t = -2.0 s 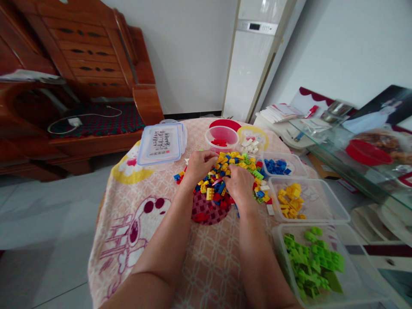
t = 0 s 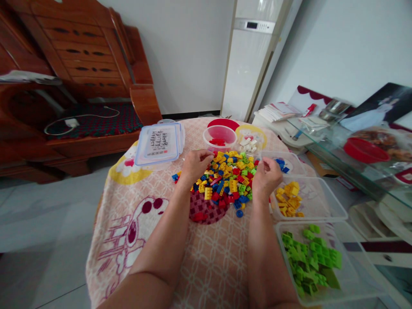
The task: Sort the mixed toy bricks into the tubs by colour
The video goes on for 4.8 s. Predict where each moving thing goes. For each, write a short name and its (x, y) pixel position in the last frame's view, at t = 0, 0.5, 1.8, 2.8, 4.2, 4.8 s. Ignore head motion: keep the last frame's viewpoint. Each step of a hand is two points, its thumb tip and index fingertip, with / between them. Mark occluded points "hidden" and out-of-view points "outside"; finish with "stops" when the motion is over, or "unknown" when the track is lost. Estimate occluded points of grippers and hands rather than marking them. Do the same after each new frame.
right hand: (263, 163)/(260, 158) (222, 173)/(219, 170) (246, 163)/(242, 160) (225, 171)/(220, 166) (250, 165)/(249, 156) (228, 164)/(223, 158)

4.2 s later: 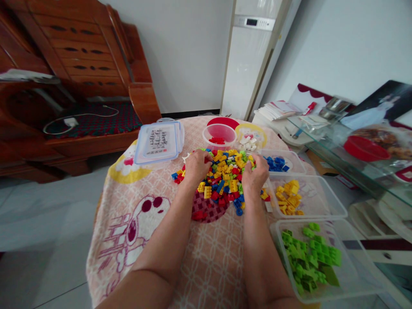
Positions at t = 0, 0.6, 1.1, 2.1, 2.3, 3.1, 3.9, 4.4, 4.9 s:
left hand: (209, 164)/(212, 162) (214, 162)/(217, 161) (219, 161)/(221, 161) (208, 159)/(208, 162) (208, 159)/(209, 162) (206, 161)/(210, 162) (211, 158)/(212, 155) (210, 148)/(210, 138) (204, 158)/(203, 156)
right hand: (250, 163)/(249, 155) (227, 162)/(223, 157) (226, 164)/(223, 160) (223, 184)/(221, 180) (223, 185)/(220, 180) (269, 162)/(273, 156) (257, 163)/(254, 157) (256, 163)/(253, 157) (254, 163)/(251, 158)

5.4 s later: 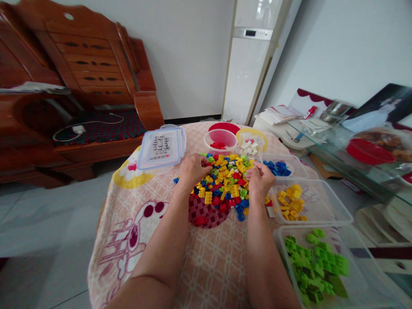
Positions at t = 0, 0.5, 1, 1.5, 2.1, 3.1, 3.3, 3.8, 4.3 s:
left hand: (211, 167)/(207, 166) (215, 157)/(208, 155) (217, 154)/(214, 142) (231, 175)/(235, 174) (225, 159)/(223, 157) (223, 171)/(225, 169) (222, 175)/(225, 172) stops

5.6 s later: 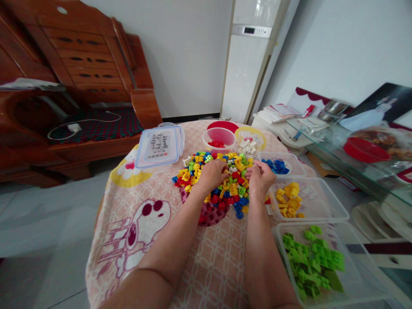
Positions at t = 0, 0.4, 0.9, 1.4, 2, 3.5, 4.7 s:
left hand: (226, 175)/(226, 173) (227, 169)/(231, 164) (217, 152)/(212, 141) (225, 164)/(230, 159) (223, 176)/(224, 176) (219, 152)/(213, 156) (218, 171)/(221, 171)

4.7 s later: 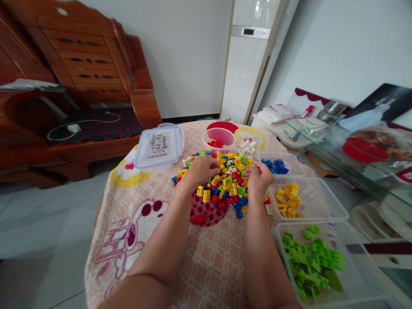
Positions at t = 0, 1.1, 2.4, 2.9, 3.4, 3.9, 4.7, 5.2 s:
small red brick: hidden hidden hidden hidden (236, 174) (223, 156) hidden hidden
left hand: (218, 171)/(220, 172) (213, 175)/(217, 173) (219, 166)/(221, 164) (219, 175)/(222, 174) (235, 177)/(241, 176) (223, 157)/(222, 156) (229, 172)/(235, 167) (229, 170)/(232, 170)
right hand: (253, 166)/(250, 161) (253, 166)/(250, 161) (228, 164)/(223, 164) (246, 162)/(242, 162) stops

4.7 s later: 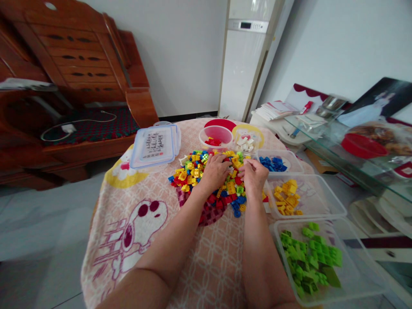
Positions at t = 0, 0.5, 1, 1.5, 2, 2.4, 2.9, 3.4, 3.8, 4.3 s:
left hand: (227, 170)/(232, 165) (226, 169)/(230, 169) (226, 171)/(230, 167) (220, 158)/(222, 148) (214, 156)/(217, 148) (206, 151)/(209, 147) (207, 152)/(210, 149) stops
right hand: (245, 160)/(241, 160) (244, 161)/(241, 160) (245, 161)/(241, 160) (245, 161)/(241, 160) (247, 163)/(243, 164) (239, 180)/(239, 181) (236, 180)/(233, 178) (232, 175)/(226, 174) (238, 169)/(235, 171) (236, 171)/(232, 171)

